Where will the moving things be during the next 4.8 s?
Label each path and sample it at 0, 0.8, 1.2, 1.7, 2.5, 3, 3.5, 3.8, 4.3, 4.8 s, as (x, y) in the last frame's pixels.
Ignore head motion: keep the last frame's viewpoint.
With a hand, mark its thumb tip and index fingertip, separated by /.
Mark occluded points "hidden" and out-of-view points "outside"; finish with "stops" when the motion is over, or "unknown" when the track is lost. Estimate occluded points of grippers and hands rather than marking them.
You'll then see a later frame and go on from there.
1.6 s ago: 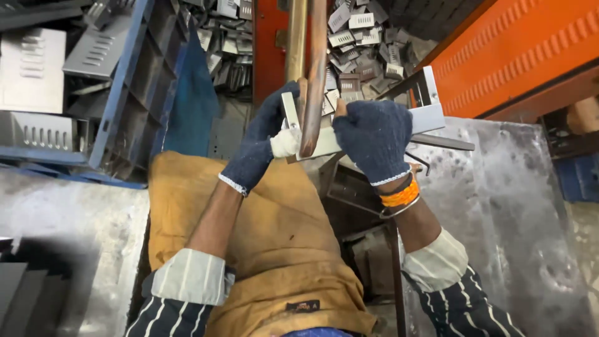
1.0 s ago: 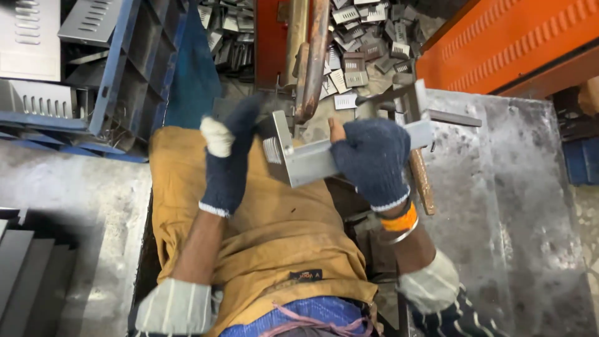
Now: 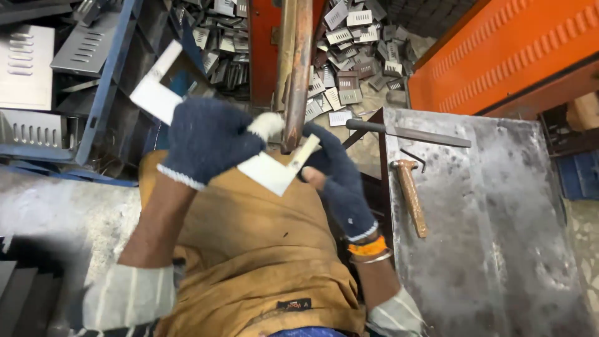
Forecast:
grey sheet-metal chassis with louvered end: (220, 131) (222, 67) (245, 81) (241, 130) (525, 174) (513, 187) (434, 176) stops
grey sheet-metal chassis: hidden hidden hidden hidden hidden hidden outside outside (26, 300) outside
grey sheet-metal chassis: (5, 281) (5, 281) (5, 281) (5, 281) (5, 281) (5, 281) (5, 281) (5, 281) (83, 297) (57, 278)
grey sheet-metal chassis: (19, 300) (19, 300) (19, 300) (19, 300) (19, 300) (19, 300) (19, 300) (19, 300) (100, 303) (85, 281)
grey sheet-metal chassis: (39, 305) (39, 305) (39, 305) (39, 305) (39, 305) (39, 305) (39, 305) (39, 305) (121, 307) (108, 285)
left hand: (267, 132)/(244, 135) (268, 112)/(250, 109) (289, 99)/(256, 103) (275, 116)/(252, 119) (448, 256)/(452, 215) (404, 222)/(402, 198) (155, 233)/(133, 211) (8, 313)/outside (81, 277)/(39, 286) (39, 210)/outside
right hand: (307, 170)/(306, 133) (290, 151)/(310, 108) (313, 143)/(321, 104) (307, 147)/(323, 101) (483, 176)/(489, 189) (441, 181)/(453, 172) (225, 236)/(216, 230) (173, 267)/(169, 257) (174, 244)/(171, 233) (164, 211)/(161, 182)

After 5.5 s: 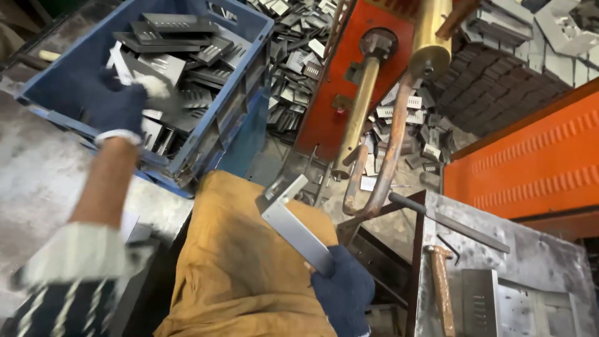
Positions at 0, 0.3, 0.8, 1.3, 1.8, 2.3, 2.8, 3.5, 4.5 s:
grey sheet-metal chassis: (298, 229) (286, 208) (468, 235) (397, 230) (404, 228) (431, 213) (436, 188) (426, 186) (424, 186)
louvered metal panel: (159, 94) (116, 118) (274, 327) (309, 226) (318, 216) (330, 207) (344, 172) stops
left hand: (177, 102)/(183, 102) (210, 155)/(226, 151) (275, 284)/(313, 305) (292, 209)/(308, 227) (313, 198)/(331, 206) (350, 267)/(328, 180) (359, 248)/(341, 154) (354, 238)/(334, 152) (356, 234)/(334, 154)
right hand: (311, 265)/(326, 251) (303, 275)/(321, 260) (456, 255)/(444, 230) (372, 263)/(383, 238) (378, 258)/(387, 234) (392, 243)/(399, 222) (400, 213)/(405, 194) (395, 208)/(396, 188) (396, 211)/(400, 194)

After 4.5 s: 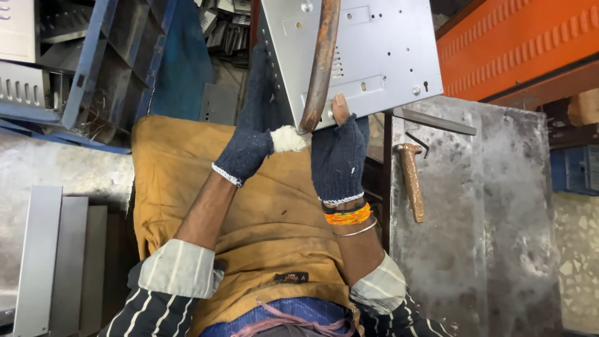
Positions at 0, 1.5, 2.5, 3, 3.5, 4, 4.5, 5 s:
grey sheet-metal chassis: (351, 51) (351, 48) (348, 85) (367, 75) (364, 75) (361, 71) (359, 82) (358, 80)
louvered metal panel: (278, 70) (271, 62) (305, 151) (332, 156) (329, 151) (328, 150) (314, 150) (320, 153)
left hand: (307, 144)/(261, 54) (272, 70)/(285, 52) (258, 100)/(271, 68) (282, 114)/(294, 91) (279, 112)/(297, 90) (283, 114)/(294, 91) (275, 95)/(295, 80) (276, 109)/(292, 86)
right hand: (339, 103)/(344, 84) (337, 94)/(336, 84) (377, 125)/(364, 102) (396, 108)/(386, 89) (399, 102)/(386, 86) (395, 99)/(386, 81) (393, 118)/(386, 94) (391, 112)/(379, 93)

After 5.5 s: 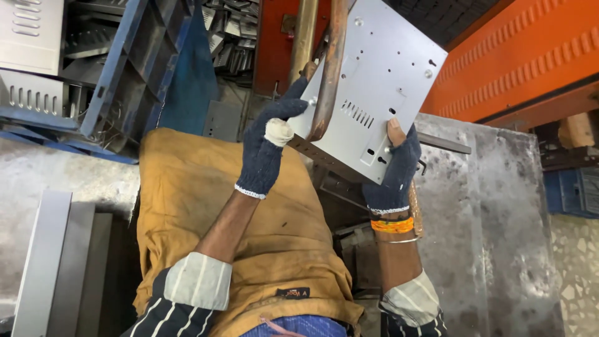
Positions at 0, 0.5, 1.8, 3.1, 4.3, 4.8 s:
grey sheet-metal chassis: (367, 92) (373, 86) (332, 72) (317, 160) (378, 132) (380, 126)
louvered metal panel: (332, 164) (335, 166) hidden (295, 135) (302, 121) (305, 112)
left hand: (287, 124)/(302, 105) (291, 126)/(301, 115) (286, 149)/(266, 107) (286, 113)/(270, 83) (315, 158)/(302, 81) (309, 144)/(306, 79)
right hand: (394, 123)/(387, 102) (398, 121)/(393, 97) (371, 96)/(362, 73) (345, 131)/(350, 122) (341, 116)/(359, 135) (342, 112)/(356, 131)

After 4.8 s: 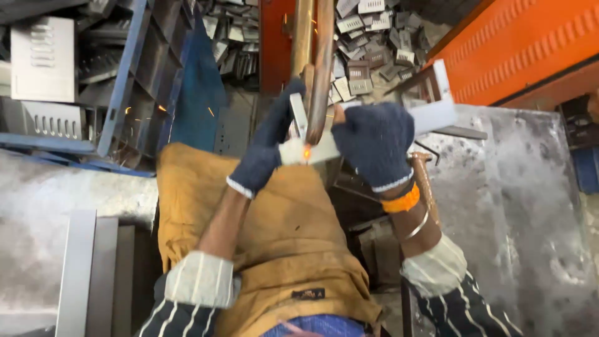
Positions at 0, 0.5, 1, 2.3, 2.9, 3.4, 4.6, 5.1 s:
grey sheet-metal chassis: (374, 124) (366, 152) (309, 211) (270, 106) (279, 101) (293, 107) (533, 192) (528, 192)
louvered metal panel: (297, 117) (288, 135) (295, 190) (335, 129) (341, 122) (345, 119) (465, 178) (462, 175)
left hand: (303, 149)/(295, 83) (280, 121)/(282, 90) (236, 179)/(231, 178) (294, 104)/(275, 97) (302, 100)/(283, 95) (313, 90)/(284, 95) (444, 233)/(453, 218) (410, 222)/(407, 210)
right hand: (334, 113)/(350, 131) (325, 124)/(342, 140) (379, 172)/(363, 173) (314, 157)/(335, 102) (323, 152)/(337, 102) (334, 127)/(350, 84) (464, 184)/(477, 178) (454, 178)/(472, 167)

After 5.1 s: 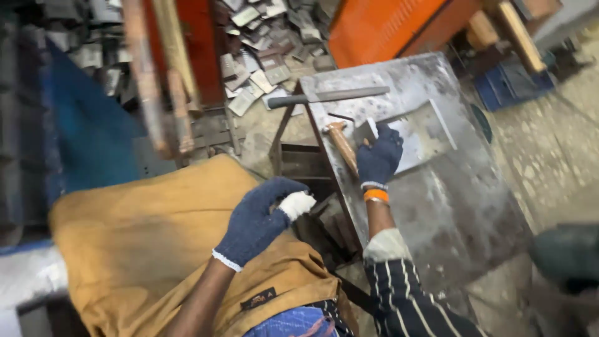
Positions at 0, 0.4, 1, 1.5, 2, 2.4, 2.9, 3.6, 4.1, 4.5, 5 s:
grey sheet-metal chassis: (407, 140) (371, 154) stops
grey sheet-metal chassis: outside outside outside (81, 172) (107, 176) (97, 190) (118, 95) (218, 123) (217, 133) (228, 128) (218, 90)
louvered metal panel: (367, 139) (362, 165) stops
louvered metal panel: outside outside outside outside outside outside outside (67, 203) (150, 187) (135, 180) (127, 148)
left hand: (305, 203)/(304, 192) (120, 216)/(116, 205) outside outside outside outside outside/(31, 187) (111, 190)/(164, 173) (160, 179)/(198, 187) (154, 169)/(193, 157) (206, 156)/(154, 123)
right hand: (366, 143)/(377, 128) (191, 211)/(181, 205) outside (124, 206)/(148, 182) (149, 207)/(166, 183) (142, 217)/(161, 189) (158, 186)/(193, 134) (247, 152)/(239, 132) (229, 179)/(235, 151) (232, 176)/(246, 146) (223, 140)/(220, 122)

